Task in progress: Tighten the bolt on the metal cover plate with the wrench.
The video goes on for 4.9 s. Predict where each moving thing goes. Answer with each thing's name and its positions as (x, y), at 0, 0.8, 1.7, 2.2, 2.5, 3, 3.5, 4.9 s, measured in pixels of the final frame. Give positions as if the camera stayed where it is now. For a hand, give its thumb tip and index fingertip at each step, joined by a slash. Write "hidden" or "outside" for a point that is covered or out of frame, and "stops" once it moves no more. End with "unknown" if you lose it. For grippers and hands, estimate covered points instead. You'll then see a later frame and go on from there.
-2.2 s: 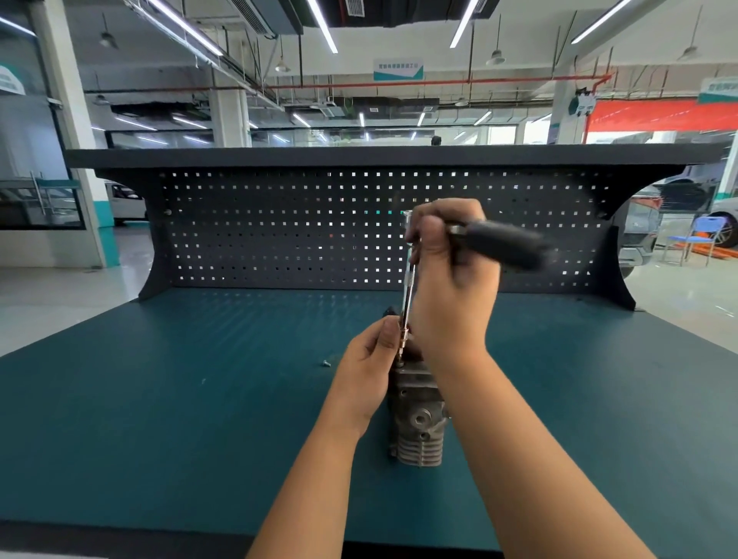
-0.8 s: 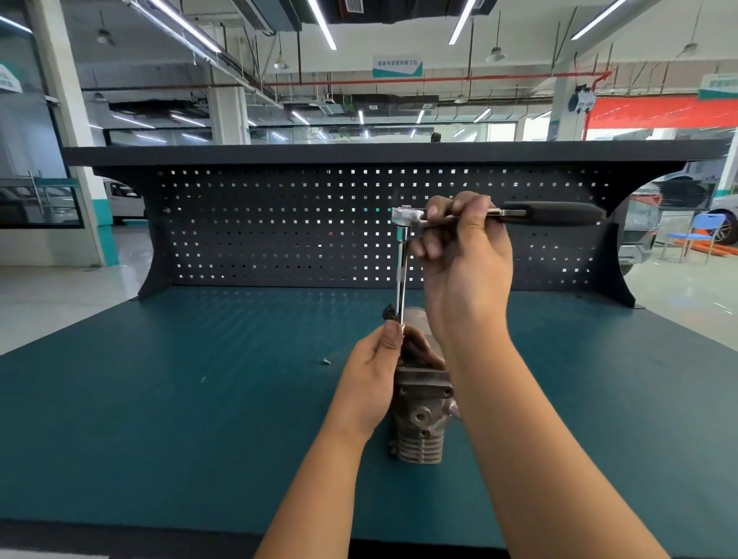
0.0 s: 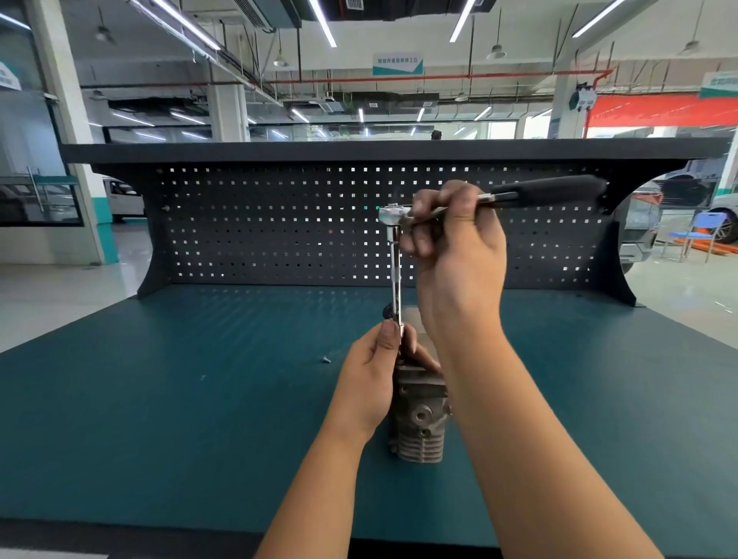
ratchet wrench with black handle and extension: (408, 216) (445, 217) (425, 220) (406, 219) (380, 252) (427, 219) (388, 220) (501, 421)
metal compressor with cover plate: (420, 394) (420, 394) (420, 394) (421, 391) (413, 413) (421, 388) (410, 402) (437, 391)
left hand: (396, 320)/(418, 352) (399, 319)/(416, 341) (395, 316)/(417, 340) (390, 315)/(413, 336) (400, 337)/(407, 350) (391, 311)/(415, 339) (382, 310)/(404, 327) (381, 300)/(404, 328)
right hand: (456, 183)/(438, 200) (411, 200)/(405, 217) (514, 193)/(466, 188) (452, 193)/(485, 187) (382, 231)/(376, 214) (483, 196)/(488, 196) (406, 203)/(446, 178) (441, 338)/(453, 355)

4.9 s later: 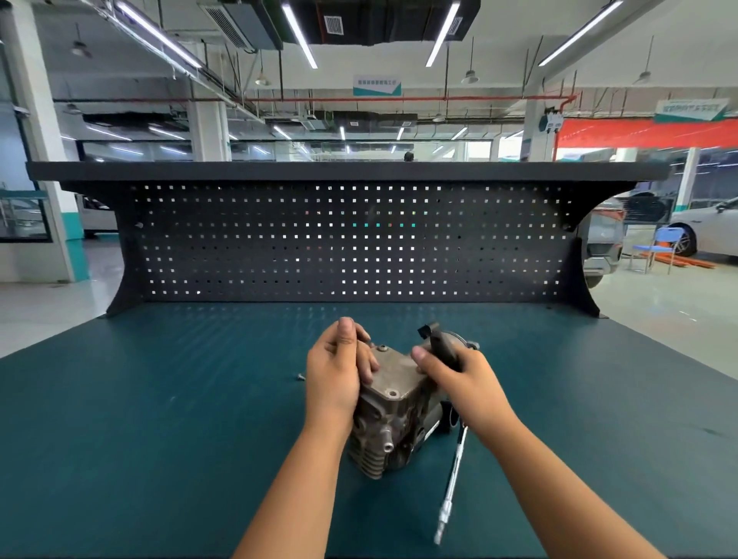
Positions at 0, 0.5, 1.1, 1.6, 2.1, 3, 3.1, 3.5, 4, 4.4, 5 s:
ratchet wrench with black handle and extension: (464, 431) (455, 440) (454, 433) (428, 424) stops
metal compressor with cover plate: (401, 403) (398, 401) (403, 394) (385, 397) (390, 403) stops
small silver bolt: (301, 377) (301, 377) (307, 370) (363, 339) (371, 349) (383, 365) (383, 368) (383, 369) stops
left hand: (348, 316)/(370, 343) (299, 384)/(291, 380) (294, 375)/(296, 376) (359, 352)/(372, 339) (383, 372)/(396, 352) (375, 372)/(389, 358) (375, 371)/(390, 359) (385, 367)/(390, 348) (384, 370)/(385, 353) (377, 372)/(390, 359) (387, 375)/(388, 358)
right hand: (406, 352)/(420, 368) (407, 356)/(433, 384) (416, 355)/(436, 385) (396, 343)/(417, 370) (397, 344)/(403, 367) (397, 342)/(408, 368) stops

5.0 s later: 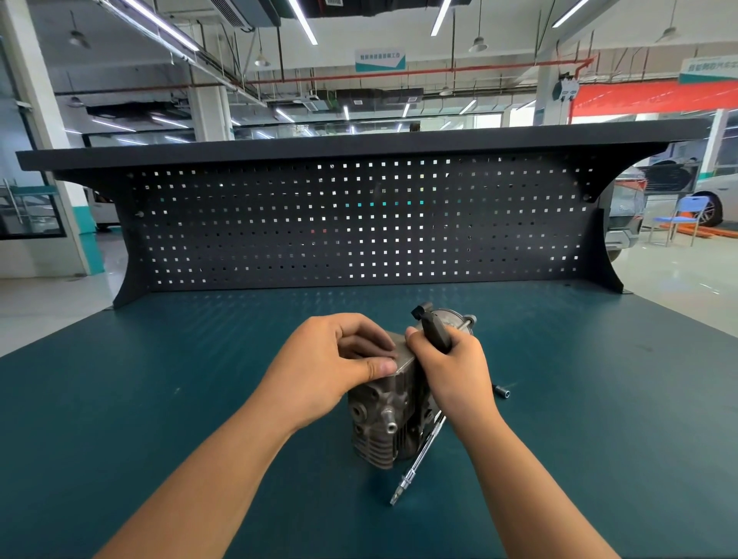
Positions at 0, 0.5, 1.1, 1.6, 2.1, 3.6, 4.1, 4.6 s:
ratchet wrench with black handle and extension: (442, 420) (441, 419) (488, 313) (474, 190) (461, 209) (384, 211) (367, 202) (384, 203)
metal compressor with cover plate: (404, 394) (403, 395) (404, 384) (397, 386) (397, 380) (383, 390) stops
left hand: (396, 366)/(396, 347) (387, 346)/(401, 334) (396, 258)/(430, 313) (428, 298)/(439, 312) (418, 311)/(422, 328) (396, 291)/(398, 318) (381, 279)/(398, 303) (394, 287)/(401, 299)
right hand: (407, 328)/(422, 358) (405, 329)/(413, 355) (499, 242)/(507, 273) (624, 170)/(614, 203) (551, 187)/(542, 220) (318, 145)/(345, 192) (433, 136)/(444, 179) (411, 163)/(423, 198)

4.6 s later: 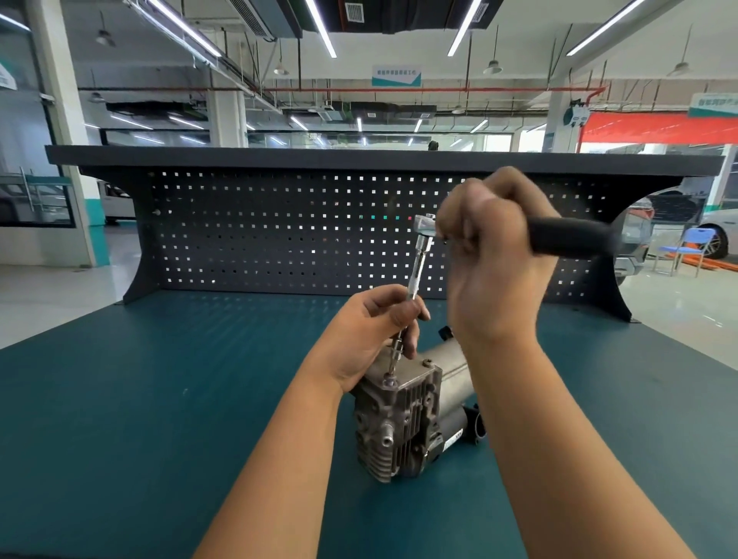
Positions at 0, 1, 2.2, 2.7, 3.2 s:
ratchet wrench with black handle and extension: (431, 228) (449, 210) (415, 223) (409, 226) (402, 231)
metal compressor with cover plate: (413, 406) (413, 406) (425, 406) (422, 415) (419, 422)
left hand: (426, 307)/(428, 318) (412, 317)/(417, 323) (416, 396)/(419, 366) unknown
right hand: (459, 192)/(472, 227) (386, 165)/(409, 210) (463, 181)/(471, 212) unknown

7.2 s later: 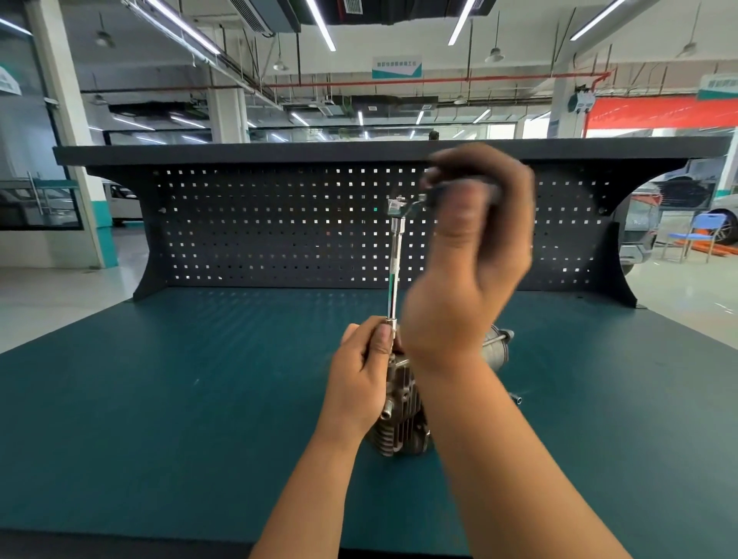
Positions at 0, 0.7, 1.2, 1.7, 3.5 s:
ratchet wrench with black handle and extension: (411, 206) (417, 207) (349, 230) (414, 213) (413, 210)
metal compressor with cover plate: (412, 398) (429, 383) (420, 389) (412, 394) (421, 394)
left hand: (394, 331)/(417, 339) (384, 316)/(411, 336) unknown
right hand: (451, 174)/(435, 162) (560, 193)/(516, 188) (300, 220)/(330, 204) (410, 173)/(414, 170) (575, 188)/(500, 182)

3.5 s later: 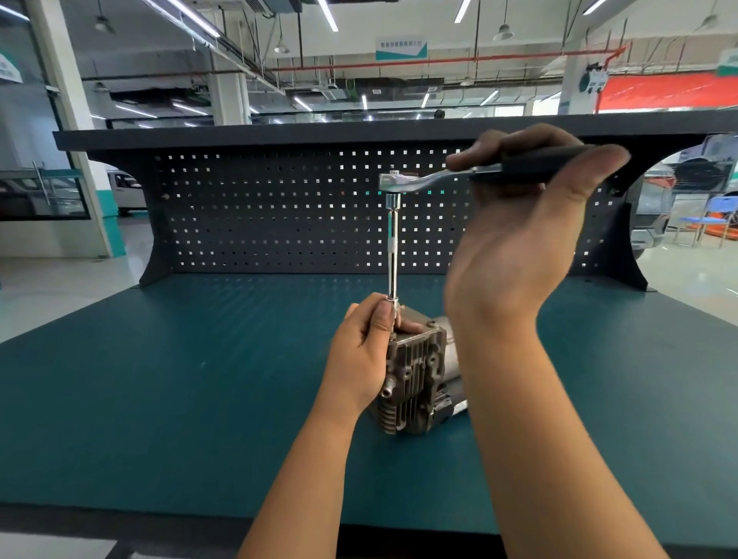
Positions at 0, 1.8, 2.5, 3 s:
right hand: (587, 154)/(507, 149) (484, 102)/(450, 133) (540, 174)/(491, 170) (550, 145)/(483, 147)

